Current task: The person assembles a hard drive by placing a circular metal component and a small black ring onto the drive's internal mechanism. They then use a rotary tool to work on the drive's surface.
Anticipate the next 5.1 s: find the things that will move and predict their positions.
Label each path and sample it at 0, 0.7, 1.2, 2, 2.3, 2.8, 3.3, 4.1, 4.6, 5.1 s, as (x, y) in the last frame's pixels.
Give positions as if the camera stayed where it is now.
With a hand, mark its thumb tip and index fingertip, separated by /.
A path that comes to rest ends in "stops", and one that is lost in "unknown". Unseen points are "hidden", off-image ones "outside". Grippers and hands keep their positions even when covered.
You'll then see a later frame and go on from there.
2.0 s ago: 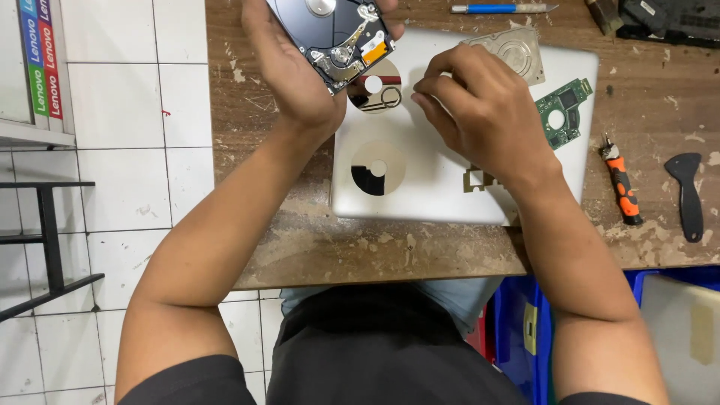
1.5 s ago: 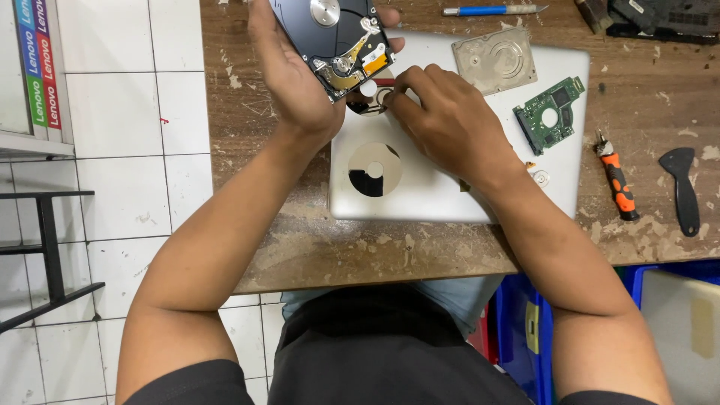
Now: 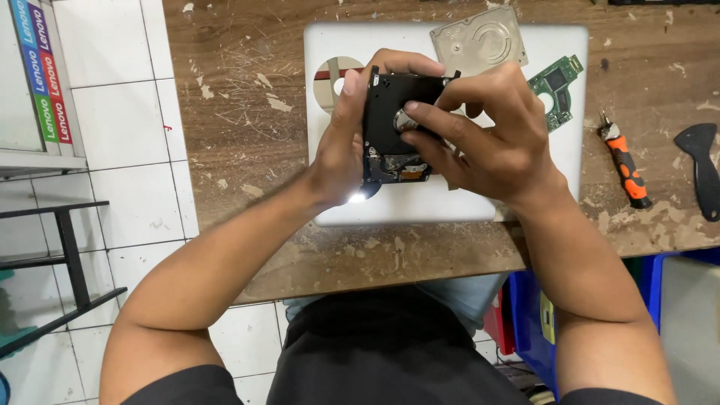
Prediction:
open black hard drive chassis: (403, 126) (400, 124) (391, 118) (414, 103) (428, 106) (430, 119) (429, 114) (408, 108) stops
left hand: (352, 74)/(436, 77) (337, 64)/(434, 74) (327, 63)/(423, 65) (378, 122)/(416, 49) (455, 172)/(396, 48) (478, 172)/(406, 71) (470, 174)/(408, 66) (377, 60)/(424, 55) (368, 55)/(425, 48) (364, 56)/(418, 39)
right hand: (409, 131)/(415, 108) (410, 138)/(408, 120) (434, 155)/(437, 132) (405, 128)/(422, 105) (440, 123)/(452, 102) (446, 138)/(445, 109) (429, 119)/(436, 106) (427, 117)/(430, 93) (432, 128)/(459, 73) (414, 142)/(435, 121)

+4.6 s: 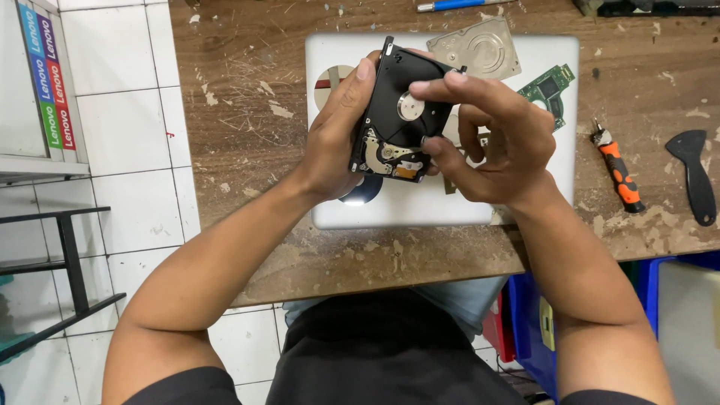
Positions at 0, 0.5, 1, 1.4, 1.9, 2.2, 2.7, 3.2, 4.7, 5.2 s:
open black hard drive chassis: (405, 115) (408, 113) (405, 110) (394, 95) (389, 97) (404, 117) (436, 169) (416, 140) (426, 148) (426, 155)
olive plastic sheet with cutouts: (461, 160) (461, 160) (461, 160) (461, 160) (461, 160) (461, 160) (461, 160) (461, 160) (523, 119) (519, 100)
left hand: (368, 64)/(423, 57) (364, 64)/(416, 49) (362, 64)/(415, 49) (351, 48)/(411, 38) (344, 55)/(417, 41) (421, 164)/(425, 51) (420, 218)/(449, 87) (421, 127)/(415, 95) (443, 161)/(435, 110) (433, 202)/(453, 114)
right hand: (430, 133)/(455, 81) (413, 147)/(433, 126) (416, 145)/(434, 127) (429, 130)/(442, 114) (598, 40)/(600, 47) (670, 111)/(683, 106) (609, 166)/(622, 158) (604, 164)/(624, 153) (519, 118)/(526, 96) unknown

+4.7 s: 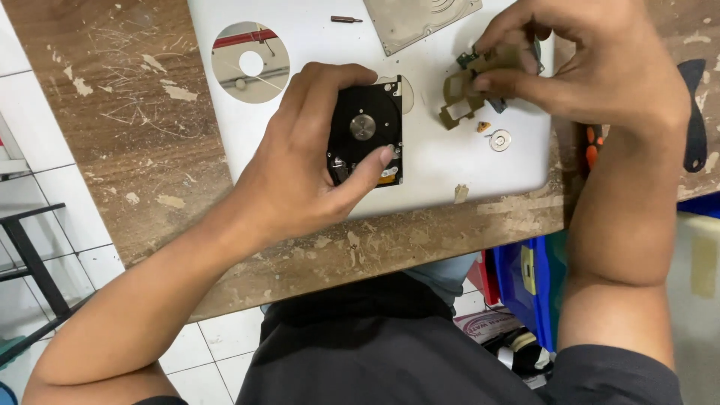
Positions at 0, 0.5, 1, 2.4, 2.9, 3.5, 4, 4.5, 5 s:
olive plastic sheet with cutouts: (486, 79) (479, 53) (472, 26) stops
green circuit board: (501, 70) (501, 70) (516, 71) (518, 20) stops
left hand: (385, 150)/(367, 83) (389, 189)/(394, 83) (394, 185)/(396, 82) unknown

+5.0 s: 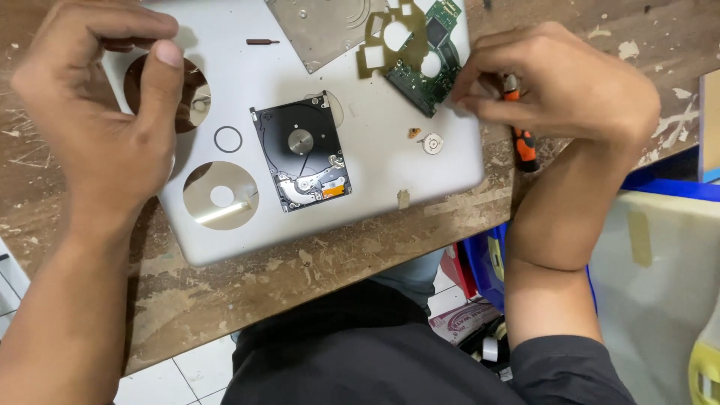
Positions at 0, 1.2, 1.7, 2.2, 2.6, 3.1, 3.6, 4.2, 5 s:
olive plastic sheet with cutouts: (391, 38) (387, 40) (387, 17) (380, 25) (386, 36) stops
small round metal clamp: (432, 144) (432, 144) (432, 144) (432, 144) (432, 144) (432, 146) (434, 153) (380, 140) (373, 136)
left hand: (167, 28)/(169, 32) (157, 31)/(166, 35) (159, 35)/(167, 39) (173, 37)/(181, 57) (296, 150)/(266, 132) (299, 155)/(278, 145) (254, 105)/(241, 113) (236, 85)/(230, 112) (241, 83)/(235, 109)
right hand: (467, 105)/(458, 102) (409, 66)/(401, 46) (412, 31)/(425, 36) (414, 24)/(426, 33) (412, 38)/(426, 55) (447, 155)/(435, 127) (442, 165)/(447, 150) (394, 135)/(383, 132) (383, 129)/(378, 128)

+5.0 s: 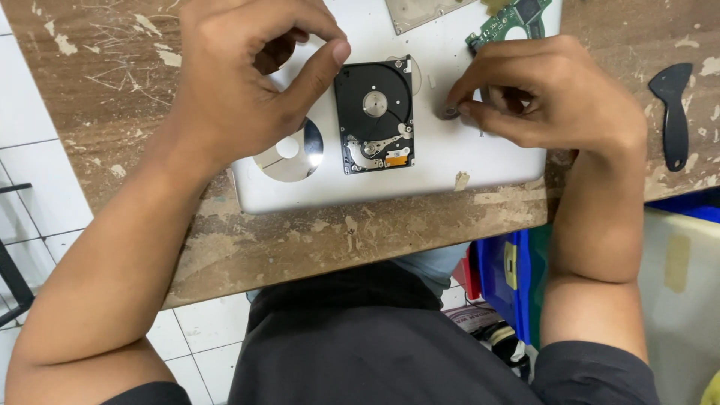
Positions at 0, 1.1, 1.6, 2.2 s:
orange and black screwdriver: (605, 136) (605, 136) (594, 146) (554, 160)
left hand: (344, 29)/(334, 54) (381, 135)/(369, 115) (383, 139)/(372, 117) (382, 163)/(373, 98)
right hand: (460, 104)/(456, 103) (633, 5)/(684, 56) (573, 117)/(603, 115) (564, 110)/(587, 109)

